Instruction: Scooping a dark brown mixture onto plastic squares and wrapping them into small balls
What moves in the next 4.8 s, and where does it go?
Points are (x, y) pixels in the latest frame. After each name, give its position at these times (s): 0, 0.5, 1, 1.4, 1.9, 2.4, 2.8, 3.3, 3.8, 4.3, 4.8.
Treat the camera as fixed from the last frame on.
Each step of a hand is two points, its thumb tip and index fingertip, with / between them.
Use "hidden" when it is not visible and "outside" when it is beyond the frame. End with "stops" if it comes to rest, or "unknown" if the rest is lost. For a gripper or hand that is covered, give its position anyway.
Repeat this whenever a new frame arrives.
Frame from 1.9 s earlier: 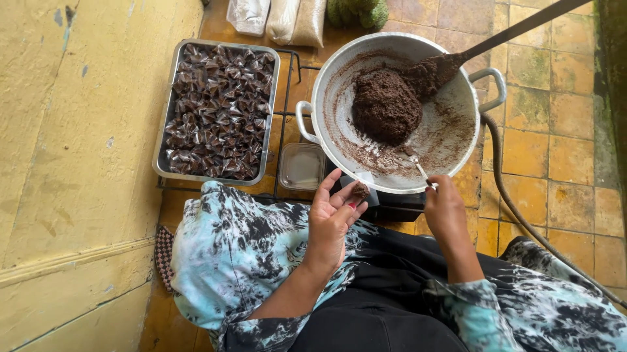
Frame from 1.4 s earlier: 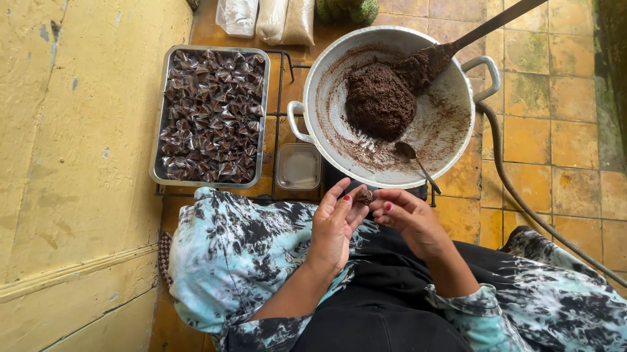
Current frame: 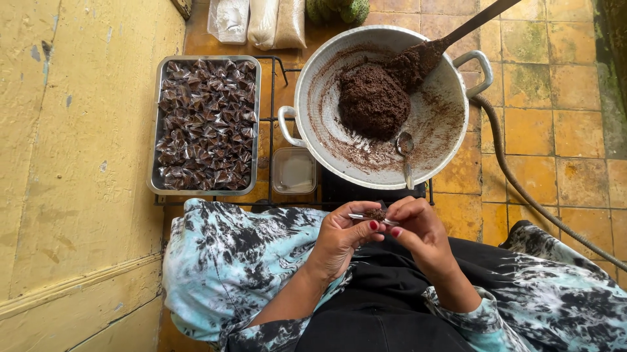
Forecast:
left hand: (377, 224)/(377, 207) (374, 221)/(375, 209) (374, 225)/(379, 213) (375, 222)/(378, 212) (377, 224)/(376, 210) (357, 208)/(365, 198) (370, 217)/(376, 212) (374, 217)/(374, 216) (360, 209)/(362, 202) (360, 211)/(364, 205) (363, 214)/(365, 208)
right hand: (392, 229)/(397, 218) (399, 220)/(407, 207) (396, 222)/(365, 195) (398, 220)/(359, 190) (386, 216)/(369, 181) (378, 214)/(379, 212) (387, 211)/(385, 219) (384, 211)/(382, 219) (373, 223)/(373, 204) (379, 217)/(378, 204) (375, 217)/(372, 206)

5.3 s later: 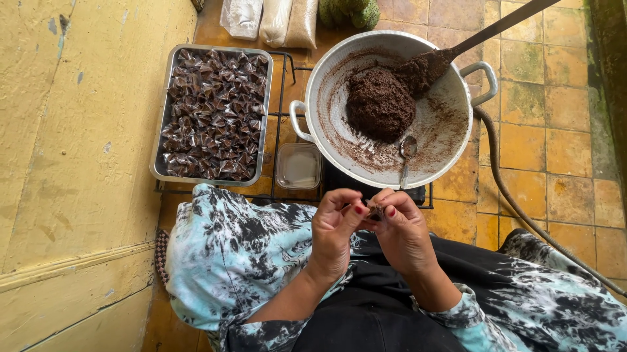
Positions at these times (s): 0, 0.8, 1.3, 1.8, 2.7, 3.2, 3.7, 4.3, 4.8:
brown mixture ball in clear plastic: (375, 211) (373, 210) (353, 210) (289, 175) hidden hidden hidden hidden hidden
empty clear plastic square: hidden hidden hidden hidden hidden hidden (296, 163) (303, 190) (375, 198)
left hand: (361, 207)/(360, 194) (368, 215)/(367, 206) (352, 218)/(348, 211) (277, 214)/(270, 195) (325, 216)/(343, 208) (345, 223)/(355, 218) (347, 224)/(357, 219) (320, 209)/(292, 180) (337, 210)/(334, 189)
right hand: (388, 205)/(381, 205) (376, 214)/(376, 209) (358, 215)/(359, 211) (296, 175)/(291, 166) (295, 167)/(285, 163) (302, 175)/(295, 164) (301, 172)/(296, 164) (305, 206)/(304, 174) (377, 209)/(378, 186)

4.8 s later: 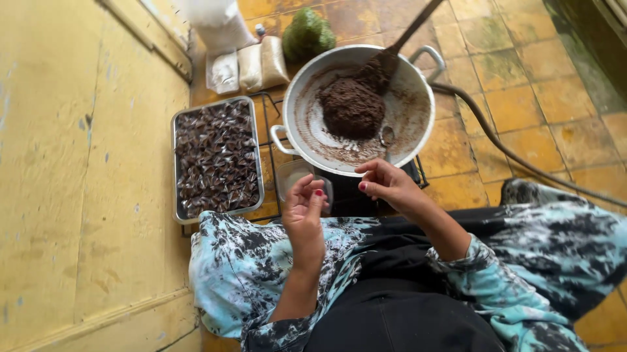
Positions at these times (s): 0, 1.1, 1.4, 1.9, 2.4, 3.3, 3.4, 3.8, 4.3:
small metal spoon: (388, 148) (388, 148) (388, 148) (388, 150) (392, 138) (347, 129) (344, 129) (342, 131) (355, 136)
empty clear plastic square: (357, 179) hidden hidden (243, 200) hidden hidden hidden hidden hidden
left hand: (320, 193)/(312, 176) (257, 301)/(259, 288) (274, 245)/(276, 231) (238, 223)/(238, 203) (250, 214)/(251, 197) (250, 216)/(253, 199) (248, 215)/(251, 199) (250, 213)/(254, 197) (249, 210)/(255, 195)
right hand: (360, 187)/(357, 169) (229, 171)/(232, 170) (275, 224)/(268, 212) (390, 177)/(386, 161) (388, 138)/(394, 140) (353, 142)/(347, 135) (350, 143)/(344, 136) (348, 144)/(344, 140) (361, 144)/(358, 137)

